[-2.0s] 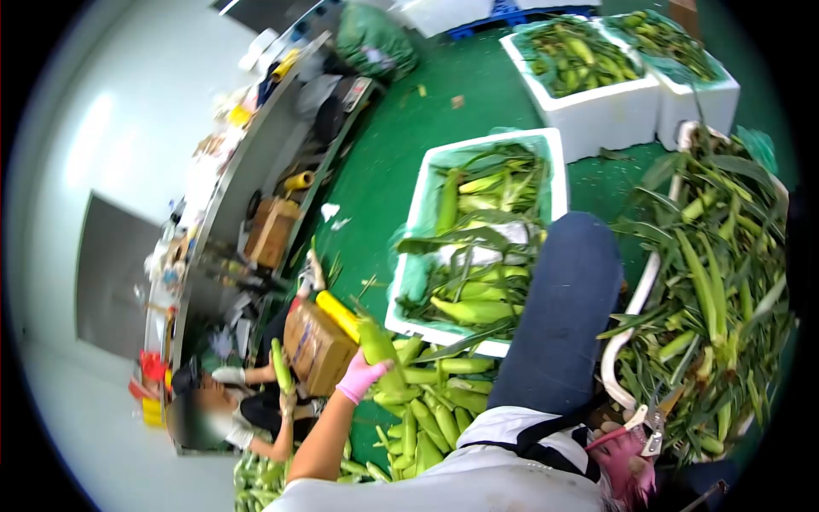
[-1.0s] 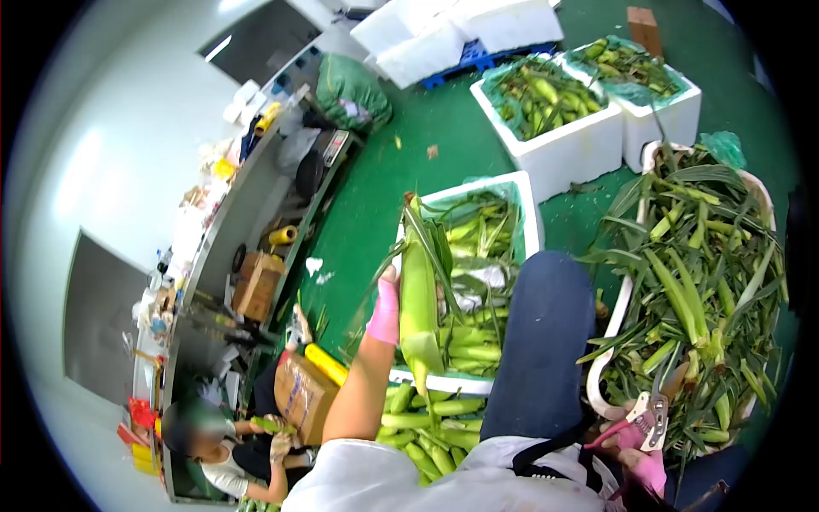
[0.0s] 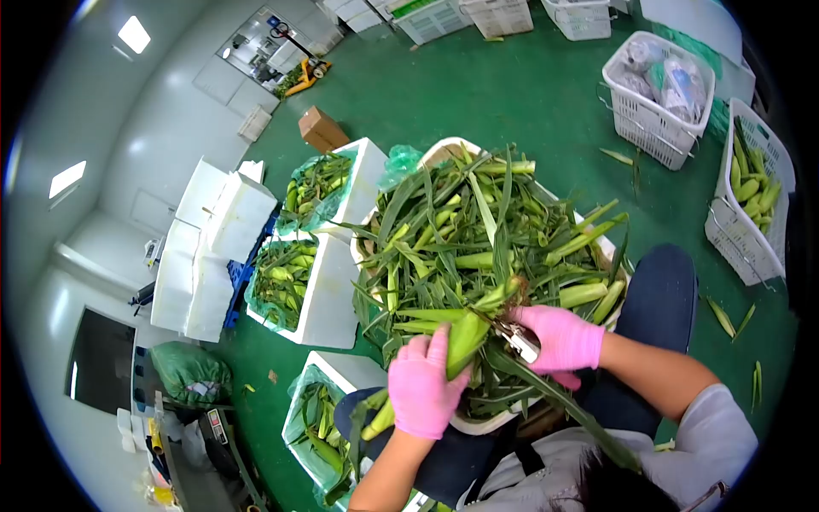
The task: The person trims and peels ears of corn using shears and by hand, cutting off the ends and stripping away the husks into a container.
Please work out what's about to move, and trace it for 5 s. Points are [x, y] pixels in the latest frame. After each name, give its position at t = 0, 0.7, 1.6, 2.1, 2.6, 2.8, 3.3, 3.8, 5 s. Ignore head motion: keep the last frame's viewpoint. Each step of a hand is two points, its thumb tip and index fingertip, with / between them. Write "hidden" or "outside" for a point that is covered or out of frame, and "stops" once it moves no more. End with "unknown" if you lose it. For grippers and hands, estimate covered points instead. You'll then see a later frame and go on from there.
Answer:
pink-handled pruning shears: [514, 338] [550, 299] [512, 361] [478, 374] [490, 391] [508, 425] [475, 387] [492, 436] [503, 377]
ear of corn: [450, 352] [431, 319] [365, 325] [384, 368] [400, 371] [370, 416] outside hidden hidden
ear of corn: [350, 490] [350, 490] [350, 490] [350, 490] [350, 490] [350, 490] [350, 490] [355, 486] [425, 411]
left hand: [463, 368]/[442, 325] [441, 338]/[414, 298] [366, 325]/[339, 307] [352, 389]/[363, 357] [357, 381]/[379, 357] [360, 379]/[375, 368] outside [391, 485]/[375, 477] [455, 424]/[452, 377]
right hand: [516, 366]/[511, 325] [538, 344]/[533, 311] [501, 400]/[491, 374] [463, 411]/[458, 357] [487, 430]/[482, 419] [526, 438]/[495, 453] [482, 382]/[467, 383] [486, 452]/[484, 434] [503, 420]/[499, 378]

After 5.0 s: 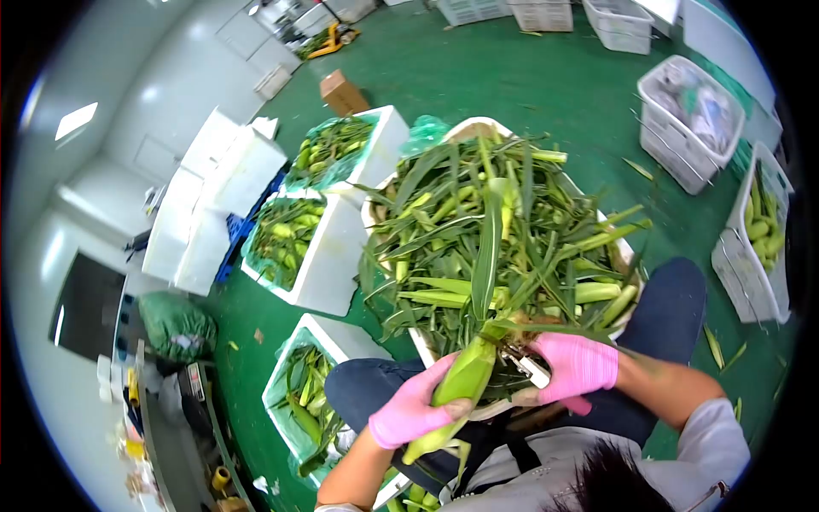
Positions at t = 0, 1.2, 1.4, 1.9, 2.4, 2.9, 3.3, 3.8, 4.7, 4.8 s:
pink-handled pruning shears: [522, 361] [520, 375] [505, 369] [501, 373] [504, 298] [474, 408] [465, 420] [481, 419] [535, 303] [546, 284]
ear of corn: [461, 387] [405, 301] [416, 319] [426, 343] [396, 407] outside hidden hidden hidden hidden
ear of corn: [350, 442] [350, 442] [350, 442] [350, 442] [350, 442] [350, 442] [359, 435] [325, 443] [471, 320] [477, 311]
left hand: [468, 406]/[465, 356] [395, 307]/[370, 274] [381, 329]/[388, 302] [382, 346]/[410, 323] [368, 384]/[420, 357] outside [371, 434]/[365, 423] [347, 458]/[329, 458] [474, 368]/[454, 312] [482, 363]/[453, 297]
right hand: [519, 406]/[515, 362] [510, 413]/[492, 378] [486, 401]/[485, 359] [497, 377]/[499, 337] [524, 309]/[480, 306] [482, 413]/[470, 398] [467, 432]/[465, 409] [476, 450]/[470, 416] [532, 333]/[525, 324] [524, 311]/[521, 298]

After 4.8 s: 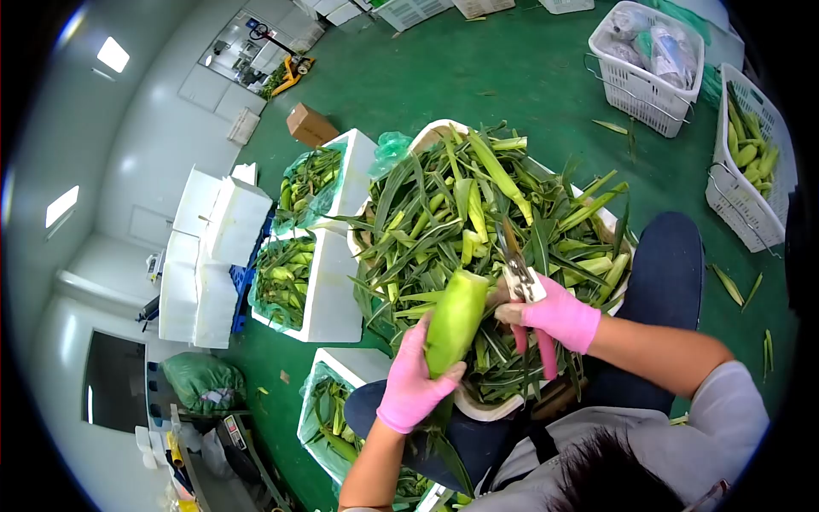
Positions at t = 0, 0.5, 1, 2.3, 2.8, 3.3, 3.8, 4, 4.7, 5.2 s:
pink-handled pruning shears: [521, 282] [489, 210] [471, 360] [477, 369] [493, 423] [444, 265] [433, 286] [417, 333] [496, 394] [541, 357]
ear of corn: [454, 324] [330, 317] [357, 377] [374, 382] outside hidden hidden hidden hidden hidden
ear of corn: [409, 470] [409, 470] [409, 470] [409, 470] [409, 470] [425, 454] [391, 474] [337, 501] [439, 414] [475, 388]
left hand: [471, 371]/[434, 313] [320, 333]/[333, 296] [386, 389]/[343, 356] [354, 403]/[372, 367] outside [430, 464]/[416, 452] [399, 485]/[383, 477] [328, 498]/[337, 488] [449, 446]/[448, 401] [454, 405]/[484, 385]
right hand: [502, 315]/[500, 301] [502, 234]/[499, 189] [462, 400]/[462, 376] [472, 401]/[467, 385] [513, 443]/[481, 426] [451, 268]/[434, 248] [434, 309]/[425, 274] [427, 328]/[416, 350] [514, 420]/[476, 367] [543, 376]/[537, 346]

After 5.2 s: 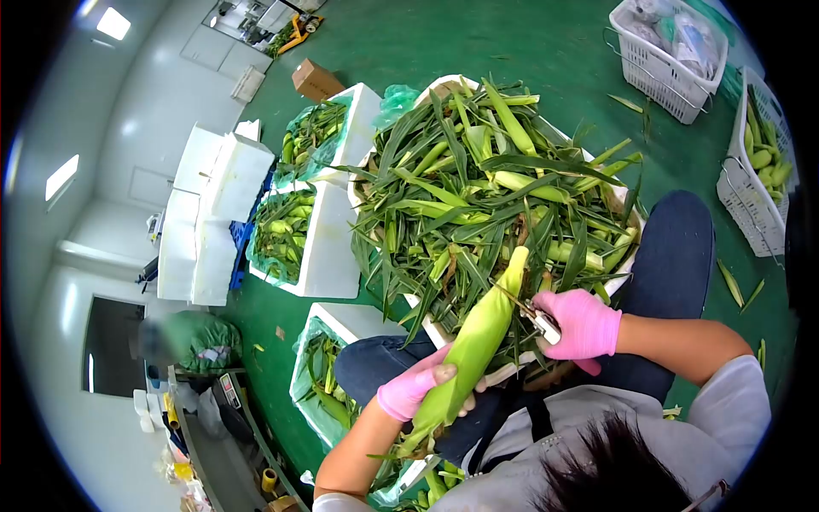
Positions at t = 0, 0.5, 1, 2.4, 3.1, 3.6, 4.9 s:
pink-handled pruning shears: [541, 323] [529, 260] [479, 184] [485, 362] [508, 372] hidden [526, 270]
ear of corn: [471, 348] [486, 325] [336, 372] [364, 318] [350, 492] hidden hidden
ear of corn: hidden hidden hidden hidden [399, 412] [402, 402] [453, 294]
left hand: [448, 366]/[481, 347] [488, 370]/[457, 311] [332, 374]/[412, 356] [362, 341]/[367, 302] [392, 491]/[386, 491] [402, 406]/[404, 406] [456, 365]/[442, 291]
right hand: [543, 343]/[538, 310] [513, 301]/[509, 269] [471, 206]/[462, 168] [473, 409]/[472, 367] [520, 402]/[499, 377] [478, 405]/[488, 378] [537, 307]/[500, 242]

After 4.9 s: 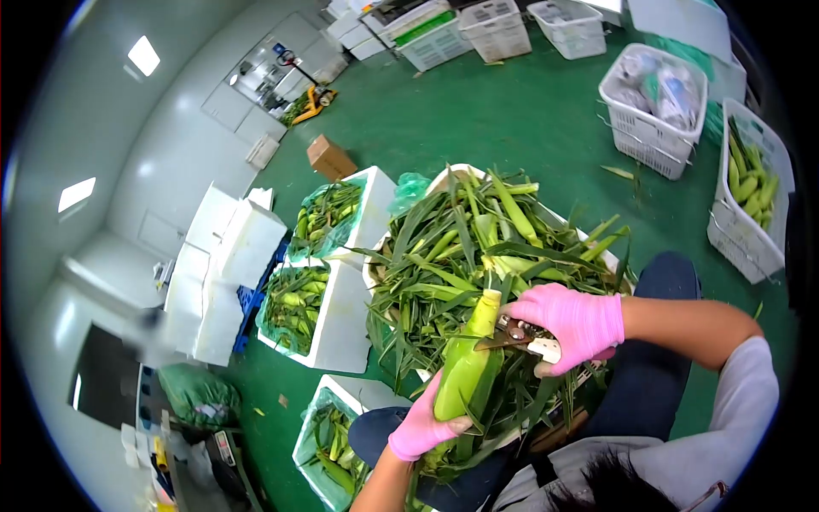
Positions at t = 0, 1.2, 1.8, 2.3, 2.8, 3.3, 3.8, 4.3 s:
pink-handled pruning shears: [527, 342] [566, 350] [535, 372] [509, 391] [520, 313] [509, 392] [509, 420] [529, 424]
ear of corn: [466, 365] [425, 356] [494, 357] [463, 384] [416, 397] [460, 421] [438, 423] [376, 510]
left hand: [470, 422]/[456, 364] [410, 356]/[390, 334] [461, 384]/[432, 346] [478, 411]/[470, 376] [402, 412]/[425, 385] [454, 443]/[452, 401] [416, 442]/[467, 414] outside/[389, 499]
right hand: [537, 371]/[505, 321] [565, 358]/[548, 358] [512, 408]/[517, 363] [505, 417]/[495, 381] [532, 330]/[525, 294] [507, 427]/[483, 374] [507, 458]/[491, 428] [534, 455]/[517, 438]

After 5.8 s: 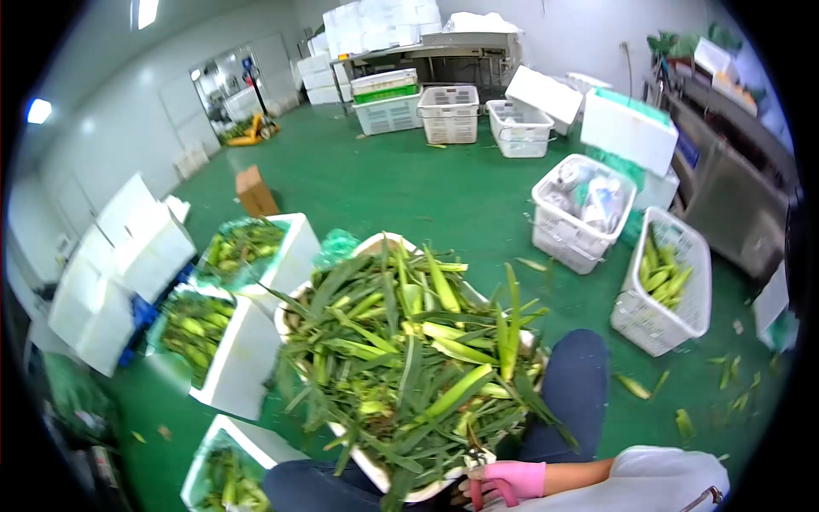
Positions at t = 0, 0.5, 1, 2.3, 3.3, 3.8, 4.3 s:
pink-handled pruning shears: hidden hidden [531, 418] [410, 356] [378, 261] [365, 440] [388, 445]
frosted plastic ice bottle: hidden [203, 350] [643, 154] hidden hidden hidden hidden
heap of green corn husks: [409, 358] [409, 358] [409, 358] [393, 349] [399, 354] [383, 356] [383, 356]

